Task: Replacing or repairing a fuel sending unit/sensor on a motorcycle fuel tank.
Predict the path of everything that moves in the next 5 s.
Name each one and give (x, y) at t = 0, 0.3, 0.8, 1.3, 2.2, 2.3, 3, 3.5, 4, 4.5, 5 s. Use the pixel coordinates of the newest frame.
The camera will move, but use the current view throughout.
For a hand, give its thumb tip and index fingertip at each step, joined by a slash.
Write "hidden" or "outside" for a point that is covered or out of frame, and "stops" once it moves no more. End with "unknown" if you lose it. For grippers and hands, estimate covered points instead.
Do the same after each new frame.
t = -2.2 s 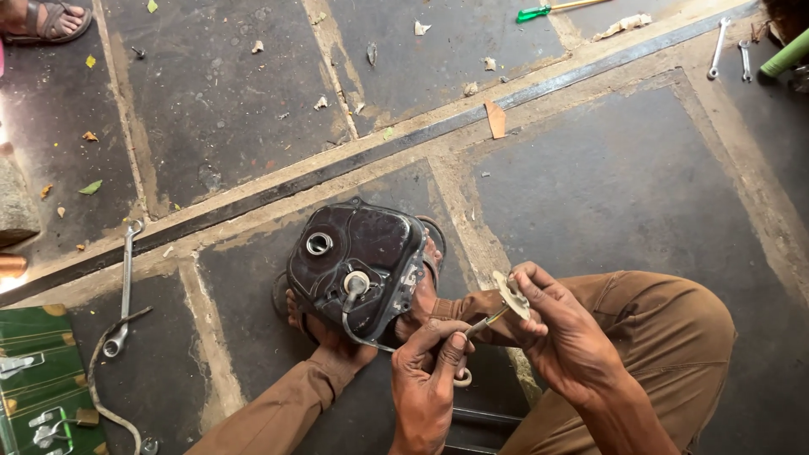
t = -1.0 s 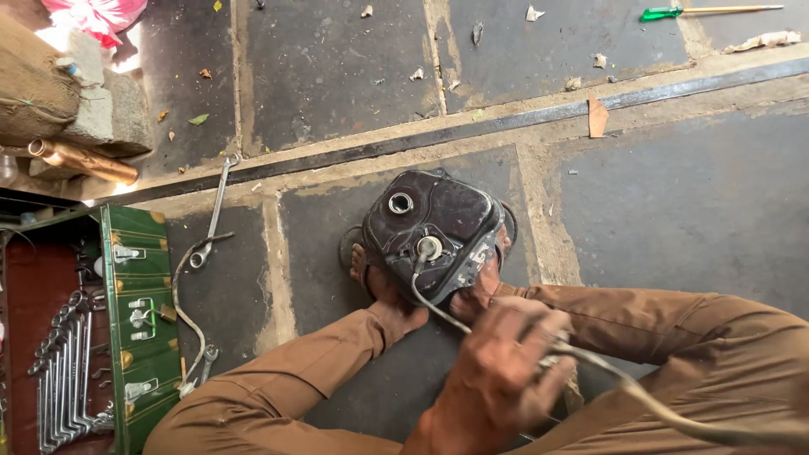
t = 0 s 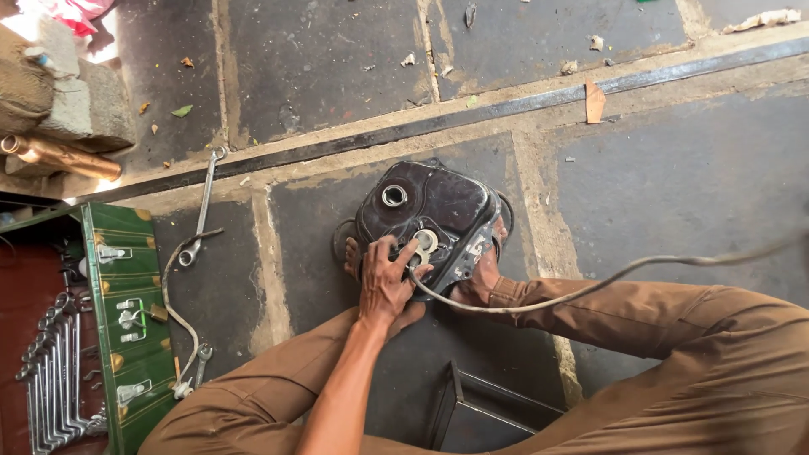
grey fuel sensor cable: (619, 274) (541, 258) (517, 251) (513, 259) (505, 243) (510, 243) (514, 249) (515, 252) (525, 251) (517, 250) (517, 250)
left hand: (429, 267)/(414, 239) (429, 266)/(407, 240) (427, 270)/(404, 245) (431, 264)/(413, 239) (410, 274)/(406, 250) (420, 264)/(410, 260) (422, 263)/(410, 257) (425, 275)/(417, 256) (425, 270)/(411, 262) (412, 257)/(416, 244) (415, 257)/(414, 252)

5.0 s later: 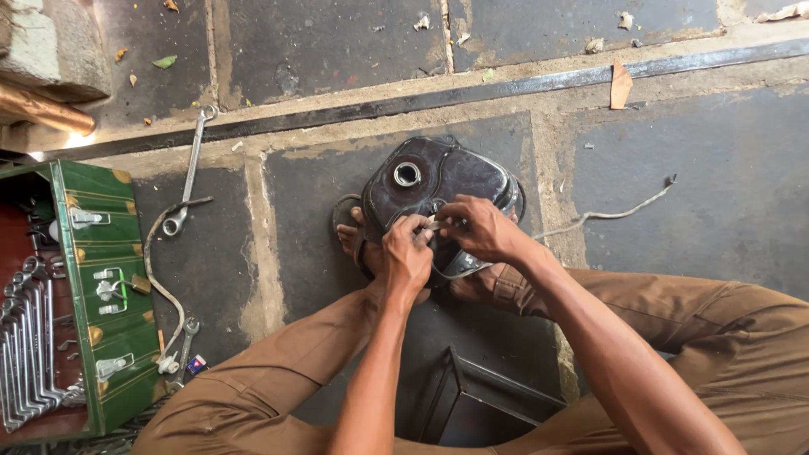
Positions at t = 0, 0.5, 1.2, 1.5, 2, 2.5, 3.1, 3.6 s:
round metal retaining ring: (431, 224) (434, 225) (446, 219) (443, 219) (437, 219) (441, 214) stops
left hand: (429, 230)/(428, 225) (424, 223)/(425, 223) (428, 220)/(432, 212) (424, 221)/(427, 213) (423, 220)/(429, 215) (425, 215)/(429, 216) (429, 210)/(431, 211) (428, 204)/(426, 205)
right hand: (443, 231)/(441, 218) (443, 233)/(445, 223) (451, 246)/(443, 239) (469, 240)/(463, 227) (452, 236)/(452, 215) (437, 239)/(439, 221) (452, 236)/(450, 219) (450, 231)/(446, 214)

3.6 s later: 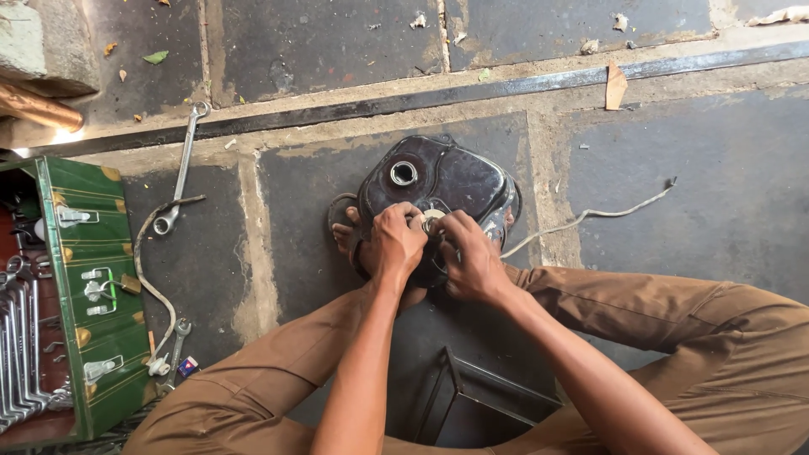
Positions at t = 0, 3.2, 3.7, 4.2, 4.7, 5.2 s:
round metal retaining ring: (432, 221) (433, 247) (421, 231) (420, 220) stops
grey fuel sensor cable: (546, 231) (546, 231) (537, 219) (528, 207) (528, 197) (523, 190)
left hand: (420, 215)/(418, 216) (446, 264)/(423, 262) (429, 259)/(417, 243) (417, 237)/(413, 218) (428, 232)/(419, 207) (425, 233)/(422, 213)
right hand: (442, 243)/(438, 227) (455, 247)/(444, 235) (443, 228)/(433, 212) (449, 228)/(437, 214) (455, 200)/(456, 193) (454, 207)/(456, 200)

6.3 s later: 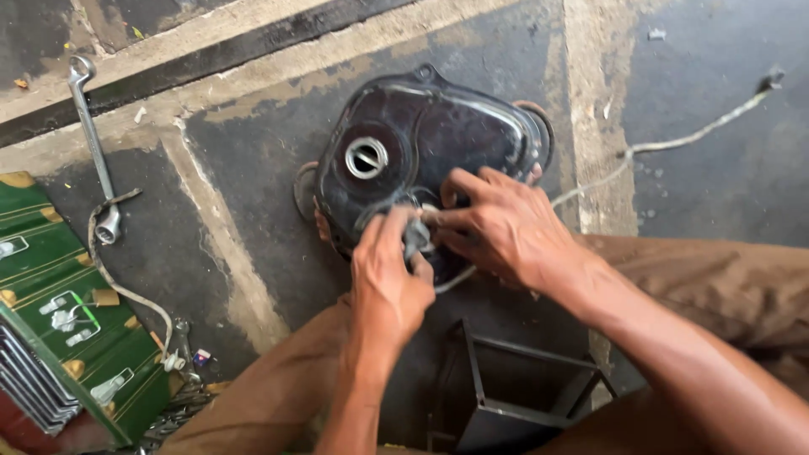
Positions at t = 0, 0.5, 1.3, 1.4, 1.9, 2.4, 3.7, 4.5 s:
round metal retaining ring: (426, 219) (430, 238) (432, 238) (431, 239) (426, 240) (437, 235) stops
grey fuel sensor cable: (582, 191) (624, 218) (504, 175) (504, 175) (504, 175) (504, 175) (582, 178) (605, 198)
black motorcycle fuel tank: (427, 167) (443, 178) (434, 181) stops
left hand: (414, 256)/(418, 209) (447, 278)/(424, 251) (436, 281)/(421, 257) (437, 285)/(415, 259) (434, 266)/(423, 254) (438, 273)/(434, 260) (443, 244)/(430, 215) (438, 243)/(419, 215)
right hand: (446, 240)/(427, 221) (464, 244)/(440, 220) (484, 241)/(447, 216) (477, 255)/(448, 219) (477, 236)/(434, 227) (478, 244)/(441, 214) (482, 245)/(477, 220) (501, 284)/(503, 258)

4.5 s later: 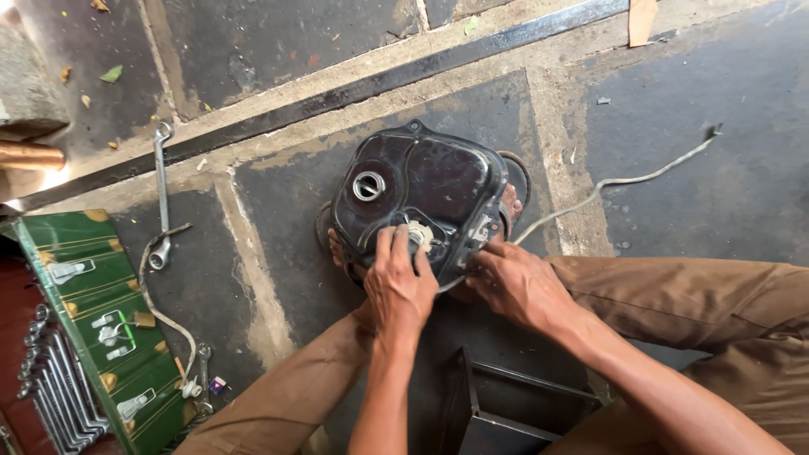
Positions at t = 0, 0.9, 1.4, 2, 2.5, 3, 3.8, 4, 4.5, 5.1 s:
left hand: (421, 247)/(405, 225) (426, 253)/(410, 244) (425, 254)/(415, 246) (420, 260)/(390, 221) (420, 259)/(413, 233) (428, 251)/(420, 231) (413, 229)/(416, 221) (414, 238)/(412, 232) (415, 236)/(409, 226) (412, 246)/(409, 226)
right hand: (474, 284)/(476, 263) (446, 290)/(444, 222) (447, 279)/(442, 219) (460, 276)/(442, 220) (462, 266)/(451, 233) (439, 245)/(441, 227) (428, 237)/(428, 212) (425, 233)/(425, 213) (422, 229)/(422, 210) (429, 240)/(422, 220)

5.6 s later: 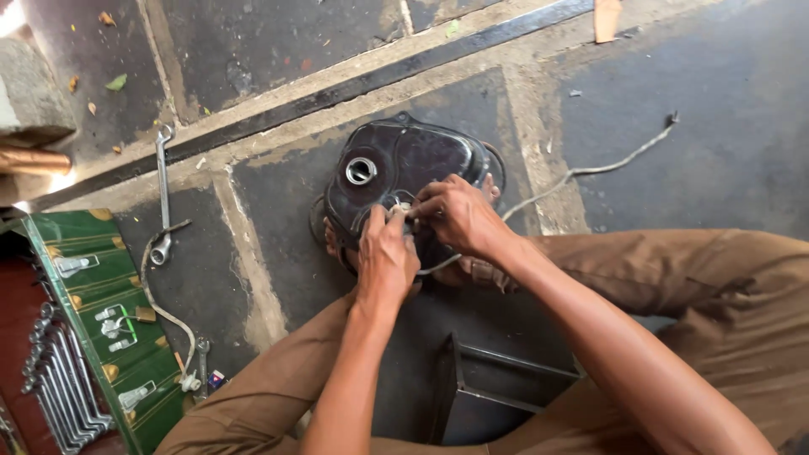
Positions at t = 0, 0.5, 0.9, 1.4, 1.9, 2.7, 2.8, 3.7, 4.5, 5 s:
round metal retaining ring: (403, 212) (407, 218) (407, 216) (406, 215) (405, 215) (407, 214) (406, 212) (407, 213) (400, 218) (390, 222)
left hand: (407, 237)/(405, 211) (402, 229)/(408, 218) (401, 224)/(403, 214) (399, 220)/(400, 196) (396, 218)/(397, 203) (403, 226)/(403, 202) (400, 223)/(406, 204) (400, 220)/(401, 198) (394, 213)/(400, 201) (394, 229)/(387, 222)
right hand: (425, 221)/(413, 215) (430, 220)/(430, 214) (419, 231)/(416, 219) (416, 230)/(409, 223) (417, 227)/(414, 224) (419, 224)/(421, 215) (419, 225)/(420, 216) (414, 218)/(414, 205) (413, 217)/(416, 211) (405, 214)/(400, 207)

